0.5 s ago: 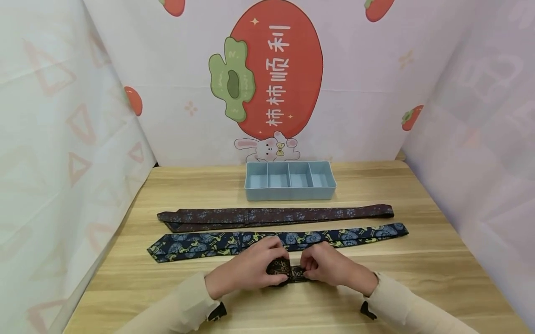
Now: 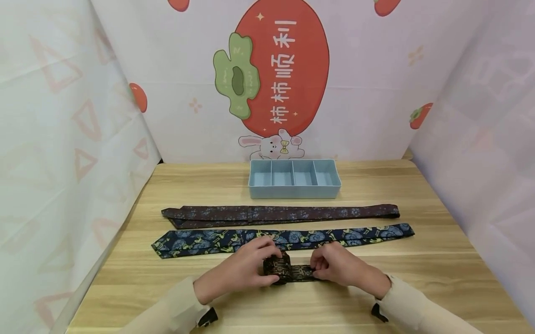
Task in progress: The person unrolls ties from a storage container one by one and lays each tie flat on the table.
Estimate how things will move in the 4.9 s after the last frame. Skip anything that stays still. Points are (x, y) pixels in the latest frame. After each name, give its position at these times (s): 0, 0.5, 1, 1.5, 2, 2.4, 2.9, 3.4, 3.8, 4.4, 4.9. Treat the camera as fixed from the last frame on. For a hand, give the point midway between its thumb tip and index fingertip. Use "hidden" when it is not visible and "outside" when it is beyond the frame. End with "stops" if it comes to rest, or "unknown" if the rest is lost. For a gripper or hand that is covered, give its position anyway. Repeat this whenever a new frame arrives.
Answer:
left hand: (282, 271) (289, 267) (284, 270) (266, 270) (294, 264) (283, 272) (255, 275) (246, 276) (263, 272) (259, 278) (245, 275)
right hand: (312, 276) (314, 276) (319, 276) (325, 277) (325, 278) (326, 277) (327, 278) (344, 280) (339, 280) (336, 278) (352, 279)

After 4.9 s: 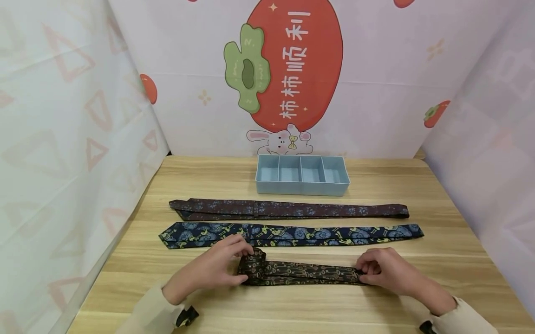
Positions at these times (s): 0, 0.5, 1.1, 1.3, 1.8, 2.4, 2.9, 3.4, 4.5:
dark brown and gold patterned tie: (297, 273) (302, 274) (306, 274) (301, 275) (302, 273) (308, 273) (307, 273) (299, 274) (313, 273)
left hand: (250, 269) (264, 266) (267, 273) (258, 272) (240, 270) (260, 267) (249, 269) (234, 271) (250, 271)
right hand: (357, 278) (364, 279) (364, 279) (366, 280) (379, 278) (380, 278) (381, 278) (384, 277) (387, 275)

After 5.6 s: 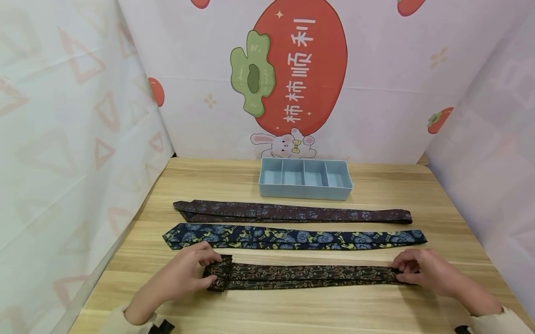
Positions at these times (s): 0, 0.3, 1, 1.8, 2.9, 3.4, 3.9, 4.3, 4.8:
dark brown and gold patterned tie: (301, 276) (305, 276) (314, 276) (306, 273) (310, 274) (306, 273) (318, 274) (313, 273) (303, 273)
left hand: (219, 273) (236, 271) (246, 282) (219, 269) (220, 267) (210, 264) (233, 268) (217, 266) (200, 265)
right hand: (397, 278) (397, 278) (398, 278) (414, 275) (415, 276) (422, 275) (424, 275) (429, 275) (432, 275)

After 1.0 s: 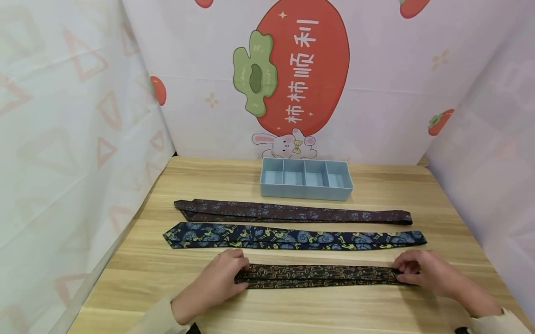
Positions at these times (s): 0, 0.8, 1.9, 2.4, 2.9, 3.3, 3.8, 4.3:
dark brown and gold patterned tie: (314, 276) (307, 273) (310, 274) (307, 273) (318, 273) (313, 273) (304, 272) (310, 272)
left hand: (247, 281) (220, 269) (221, 266) (211, 263) (234, 268) (218, 265) (201, 264) (214, 264)
right hand: (398, 278) (413, 276) (415, 276) (422, 275) (423, 276) (428, 275) stops

